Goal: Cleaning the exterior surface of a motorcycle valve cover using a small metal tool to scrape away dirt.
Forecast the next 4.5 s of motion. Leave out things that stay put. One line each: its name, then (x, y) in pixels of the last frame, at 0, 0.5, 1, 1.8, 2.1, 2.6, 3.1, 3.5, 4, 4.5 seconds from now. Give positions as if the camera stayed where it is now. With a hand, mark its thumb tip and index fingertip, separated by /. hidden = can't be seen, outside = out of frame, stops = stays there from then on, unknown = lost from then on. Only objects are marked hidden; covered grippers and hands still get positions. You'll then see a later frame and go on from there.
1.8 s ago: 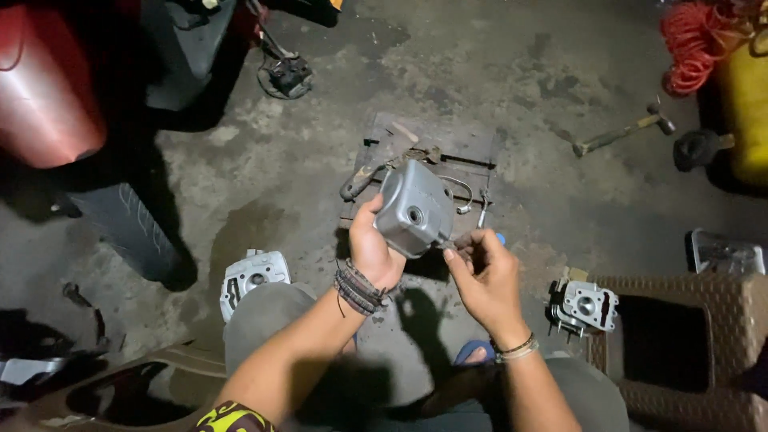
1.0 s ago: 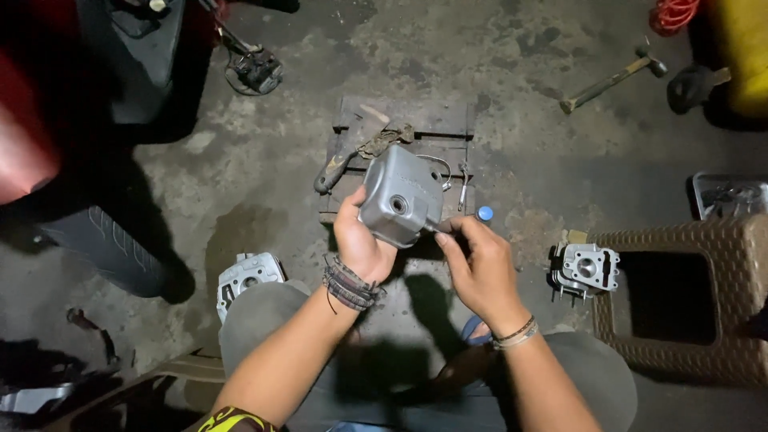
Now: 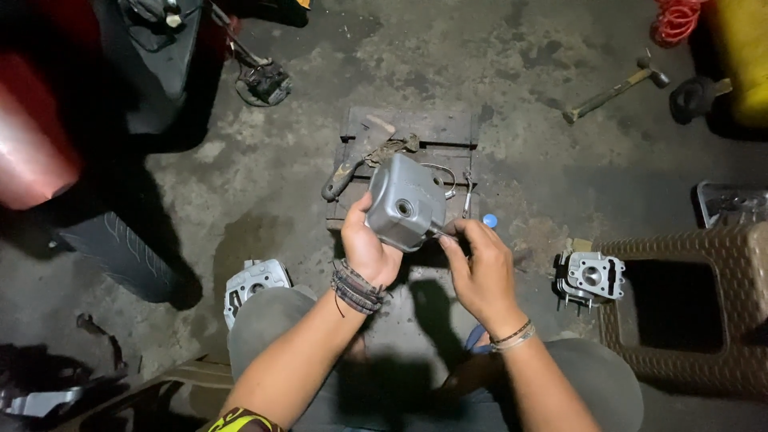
gray metal valve cover: (406, 202) (397, 201) (389, 192) (398, 198) stops
thin metal scraping tool: (454, 240) (456, 243) (461, 241) (460, 243) (458, 248) (462, 249) (445, 258) (456, 252) (459, 248) (456, 245)
left hand: (365, 195)/(385, 187) (356, 195)/(376, 185) (342, 189)/(363, 178) (353, 191)/(375, 181) (350, 196)/(372, 185) (350, 194)/(373, 184) (345, 192)/(368, 181) (346, 195)/(369, 184) (350, 195)/(374, 179) (349, 188)/(370, 178)
right hand: (444, 238)/(446, 234) (447, 246)/(450, 242) (452, 241)/(447, 242) (453, 246)/(449, 246) (445, 246)/(441, 247) (451, 244)/(446, 248) (437, 259)/(436, 257) (442, 245)/(437, 250) (450, 249)/(449, 244) (444, 242)/(441, 242)

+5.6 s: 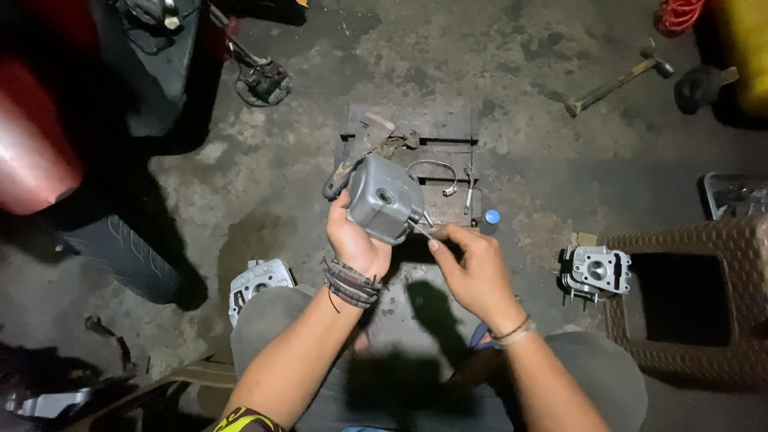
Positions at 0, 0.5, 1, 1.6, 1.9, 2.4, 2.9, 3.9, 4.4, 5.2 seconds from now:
thin metal scraping tool: (440, 242) (473, 234) (476, 234) (468, 240) (468, 241) (475, 239) (453, 241) (436, 237) (428, 253) (452, 239)
left hand: (340, 188)/(362, 179) (335, 184)/(358, 172) (320, 187)/(353, 169) (320, 190)/(347, 178) (338, 193)/(361, 176) (340, 193)/(362, 179) (342, 191)/(367, 178) (339, 195)/(359, 181) (342, 196)/(363, 181) (343, 189)/(363, 181)
right hand: (440, 242)/(434, 245) (469, 233)/(465, 235) (466, 231)/(460, 231) (451, 237)/(445, 234) (450, 236)/(441, 232) (452, 236)/(449, 234) (440, 237)/(430, 242) (426, 240)/(426, 235) (422, 240)/(422, 238) (433, 237)/(431, 235)

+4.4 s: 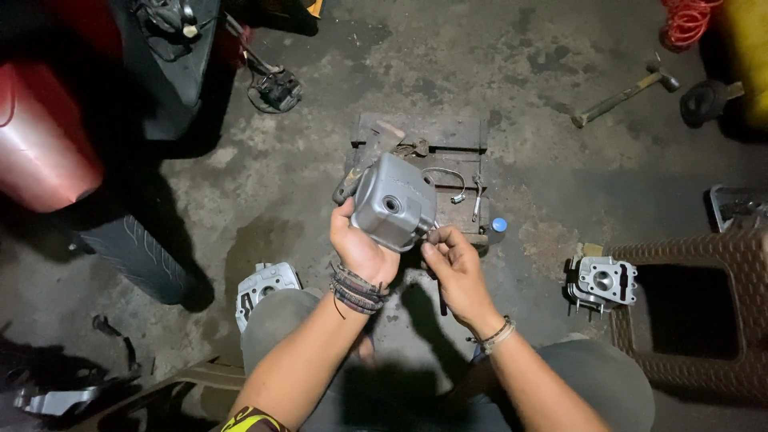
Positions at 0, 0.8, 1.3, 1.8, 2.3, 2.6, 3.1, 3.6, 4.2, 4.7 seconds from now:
gray metal valve cover: (394, 202) (391, 204) (402, 204) (400, 205) (401, 208) (399, 204) (402, 204) (355, 188) (389, 190) (393, 192)
thin metal scraping tool: (433, 258) (457, 245) (448, 251) (447, 245) (447, 245) (446, 240) (447, 243) (470, 235) (475, 236) (475, 238)
left hand: (349, 201)/(369, 187) (350, 194)/(370, 186) (358, 193)/(379, 185) (359, 195)/(378, 190) (363, 194)/(383, 191) (359, 194)/(380, 187) (361, 192)/(382, 187) (310, 186)/(332, 173) (317, 178)/(350, 181) (332, 176)/(358, 173)
right hand: (427, 245)/(428, 243) (438, 242)/(437, 240) (437, 252)/(438, 244) (435, 244)/(444, 234) (435, 245)/(442, 236) (436, 242)/(447, 241) (438, 247)/(445, 240) (464, 231)/(462, 237) (467, 233)/(463, 233) (466, 235)/(468, 231)

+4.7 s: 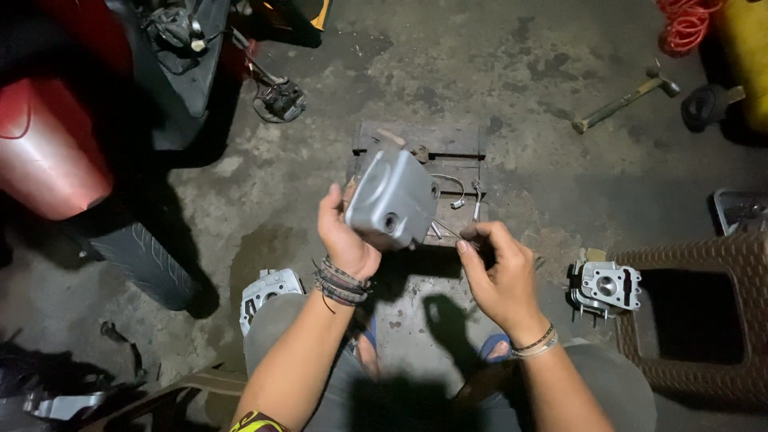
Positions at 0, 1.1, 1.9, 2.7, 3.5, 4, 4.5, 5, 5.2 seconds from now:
gray metal valve cover: (392, 199) (406, 197) (417, 205) (409, 199) (401, 211) (405, 214) (415, 220) stops
thin metal scraping tool: (473, 242) (457, 250) (460, 246) (467, 245) (470, 249) (467, 257) stops
left hand: (333, 184)/(358, 181) (443, 228)/(411, 210) (446, 231)/(418, 217) (432, 215)/(410, 211) (338, 181)/(377, 195) (323, 188)/(378, 198) (341, 189)/(390, 202) (351, 191)/(396, 211) (350, 192)/(394, 210)
right hand: (463, 240)/(465, 236) (457, 246)/(444, 248) (453, 245)/(450, 241) (460, 243)/(460, 237) (462, 244)/(462, 241) (451, 246)/(451, 248) (445, 251)/(443, 251) stops

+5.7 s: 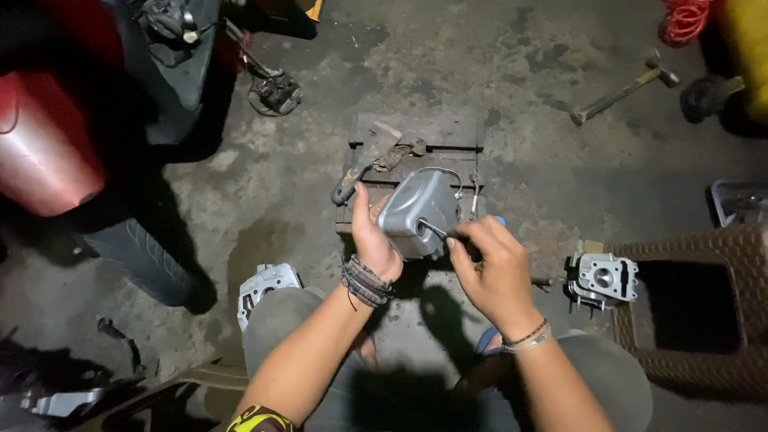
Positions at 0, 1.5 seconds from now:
gray metal valve cover: (418, 214) (600, 217)
thin metal scraping tool: (469, 247) (630, 267)
left hand: (354, 182)/(394, 200) (551, 171)/(578, 196)
right hand: (453, 237)/(453, 236) (621, 256)/(623, 252)

